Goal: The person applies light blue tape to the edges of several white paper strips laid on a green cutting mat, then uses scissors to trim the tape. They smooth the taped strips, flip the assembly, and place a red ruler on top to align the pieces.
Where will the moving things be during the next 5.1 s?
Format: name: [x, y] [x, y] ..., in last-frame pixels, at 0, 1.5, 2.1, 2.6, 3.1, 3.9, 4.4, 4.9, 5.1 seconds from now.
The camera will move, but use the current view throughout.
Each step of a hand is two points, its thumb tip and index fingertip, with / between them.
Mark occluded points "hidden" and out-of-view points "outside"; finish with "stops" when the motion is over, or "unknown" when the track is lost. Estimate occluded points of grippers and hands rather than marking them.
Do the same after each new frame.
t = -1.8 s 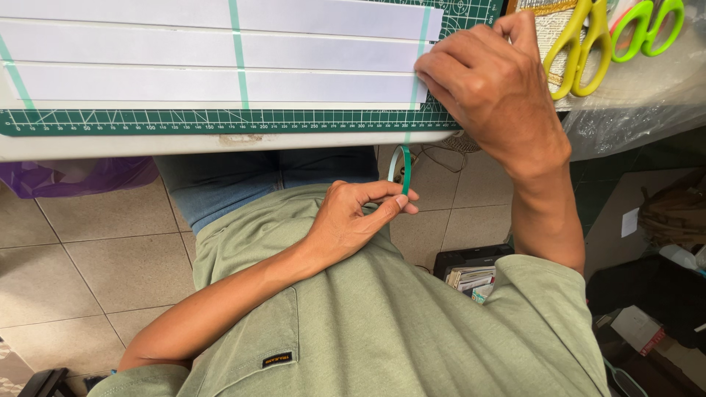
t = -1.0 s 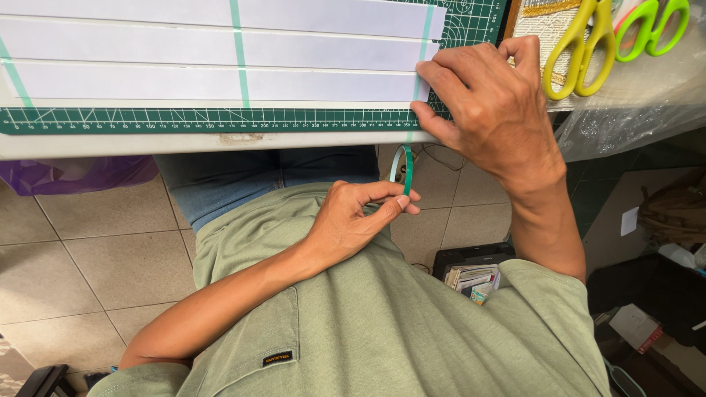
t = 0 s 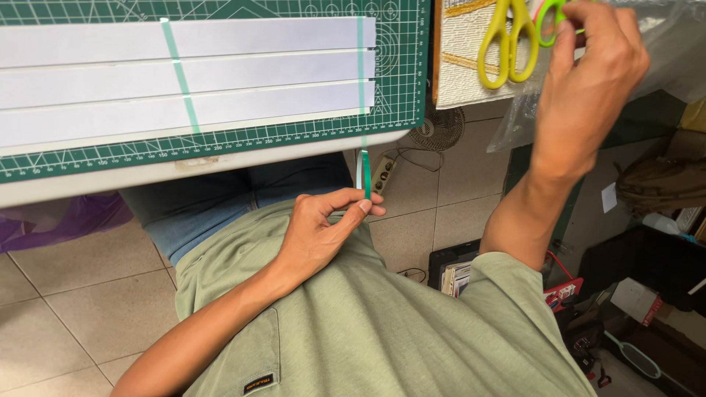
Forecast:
green tape roll: [364, 176] [367, 178] [369, 178] [368, 177] [373, 189] [243, 176] outside outside outside
small green-handled scissors: [555, 15] [441, 155] [444, 148] [432, 146] [438, 151] outside [565, 5] [566, 12] [566, 12]
left hand: [368, 204]/[379, 199] [378, 206]/[388, 201] [379, 207]/[389, 202] [379, 207]/[388, 203] [377, 220]/[388, 215] [274, 204]/[275, 192] outside outside [243, 103]/[229, 87]
right hand: [562, 26]/[567, 11] [442, 172]/[430, 150] [449, 165]/[432, 144] [445, 158]/[425, 142] [455, 151]/[431, 140] outside [433, 90]/[435, 84] [428, 90]/[428, 72] [409, 51]/[400, 27]

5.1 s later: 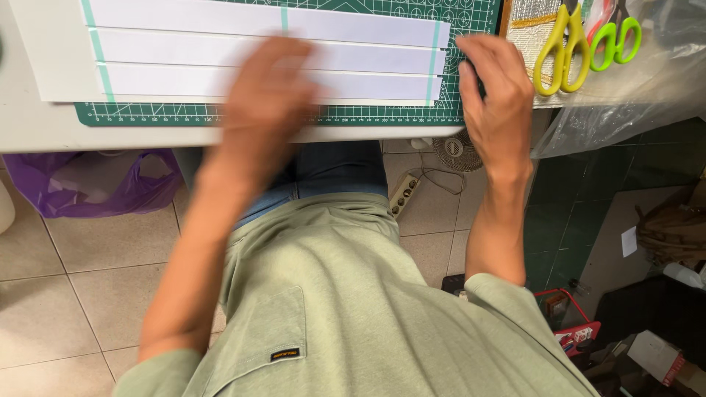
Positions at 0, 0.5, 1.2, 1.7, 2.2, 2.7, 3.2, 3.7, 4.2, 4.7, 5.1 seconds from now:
left hand: [316, 93]/[309, 77] [441, 134]/[414, 40] [408, 98]/[421, 44] [409, 95]/[423, 41] [411, 94]/[421, 41] [413, 95]/[423, 40] [412, 85]/[423, 31] [437, 89]/[443, 34] [317, 118]/[267, 27] [330, 158]/[297, 40] [331, 158]/[300, 41]
right hand: [466, 63]/[462, 41] [460, 63]/[440, 31] [468, 86]/[447, 54] [463, 87]/[440, 61] [452, 105]/[431, 90] [455, 127]/[429, 109] [462, 129]/[437, 106] [449, 122]/[436, 101] [406, 76]/[380, 51] [339, 31]/[307, 19] [338, 16]/[314, 19]

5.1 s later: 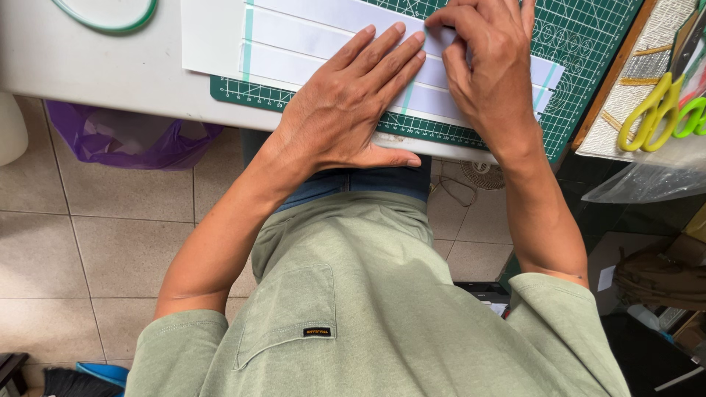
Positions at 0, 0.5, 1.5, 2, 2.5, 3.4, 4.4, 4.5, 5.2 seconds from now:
left hand: [423, 170]/[415, 51] [419, 168]/[414, 48] [400, 99]/[413, 44] [392, 92]/[416, 48] [388, 87]/[408, 42] [291, 122]/[239, 23] [297, 150]/[259, 42] [297, 150]/[258, 40] [279, 162]/[252, 47]
right hand: [460, 36]/[438, 33] [465, 39]/[435, 29] [448, 90]/[423, 69] [428, 109]/[407, 91] [416, 131]/[404, 110] [342, 41]/[307, 9] [319, 40]/[272, 15] [312, 38]/[272, 17] [322, 44]/[268, 28]

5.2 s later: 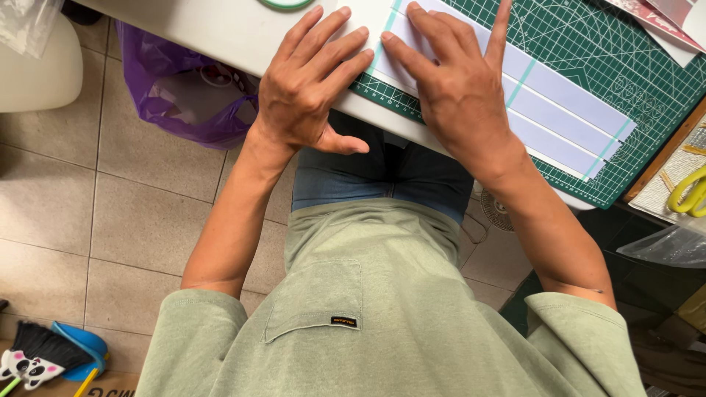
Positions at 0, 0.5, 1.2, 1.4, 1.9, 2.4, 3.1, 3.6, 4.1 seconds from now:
white sheet with taped paper strips: [491, 68] [491, 68] [491, 68] [491, 68] [491, 68] [488, 88] [499, 95] [557, 107] [597, 82]
left hand: [370, 156]/[366, 51] [370, 151]/[366, 52] [361, 85]/[347, 27] [322, 41]/[311, 14] [314, 10]/[298, 1] outside outside outside outside
right hand: [426, 62]/[388, 38] [416, 75]/[384, 54] [398, 164]/[376, 147] [414, 211]/[399, 197] [428, 207]/[423, 198] [451, 209]/[446, 198] [448, 212]/[445, 200] [443, 212]/[438, 200] unknown

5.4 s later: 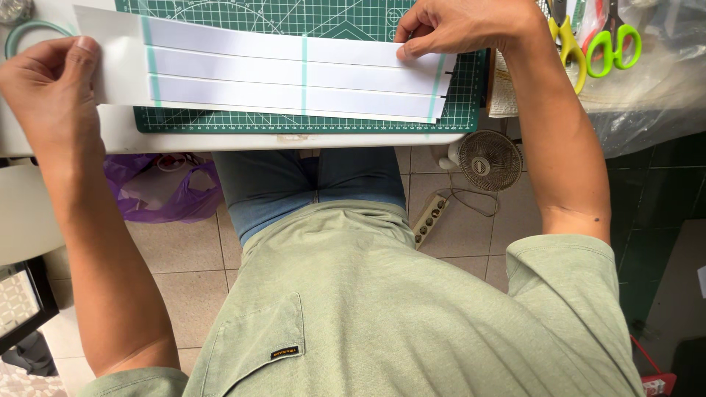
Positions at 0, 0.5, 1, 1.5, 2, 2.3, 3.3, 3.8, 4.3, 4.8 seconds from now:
white sheet with taped paper strips: [276, 73] [282, 79] [286, 78] outside [300, 55] [298, 61] [287, 73] stops
left hand: [89, 37]/[94, 44] [106, 43]/[110, 52] [111, 50]/[111, 46] [67, 10]/[64, 4] [135, 78]/[140, 77] [131, 79]/[138, 79] [447, 123]/[435, 61] [455, 141]/[445, 74] [461, 141]/[451, 74] [463, 141]/[453, 75]
right hand: [396, 61]/[398, 59] [403, 65]/[411, 55] [422, 83]/[419, 55] outside [447, 69]/[443, 55] [436, 117]/[444, 67] [472, 39]/[463, 23] [478, 55]/[465, 36] [477, 54]/[470, 43] [483, 45]/[463, 26]

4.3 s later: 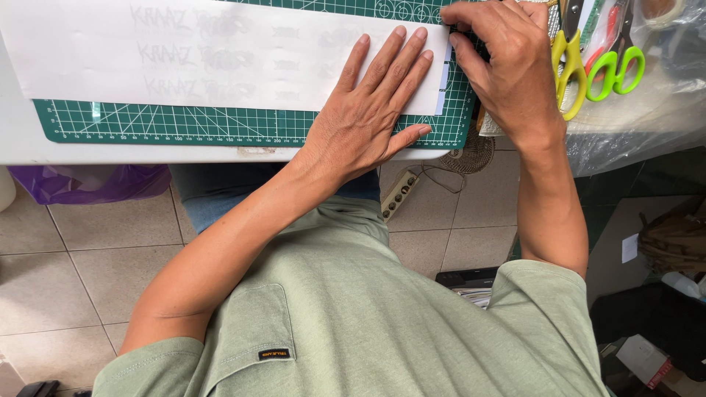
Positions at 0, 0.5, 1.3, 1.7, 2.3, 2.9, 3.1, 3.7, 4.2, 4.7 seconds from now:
left hand: [434, 132]/[430, 54] [436, 132]/[432, 55] [413, 105]/[434, 46] [422, 97]/[434, 41] [426, 99]/[431, 64] [428, 97]/[430, 66] [429, 97]/[433, 65] [429, 102]/[431, 67] [424, 94]/[437, 56] [446, 82]/[441, 48]
right hand: [459, 36]/[453, 24] [467, 27]/[448, 4] [488, 79]/[473, 36] [447, 133]/[440, 120] [447, 115]/[452, 113] [446, 106]/[453, 103] [445, 103]/[455, 100] [445, 137]/[444, 115] [447, 132]/[456, 96] [437, 120]/[445, 99]

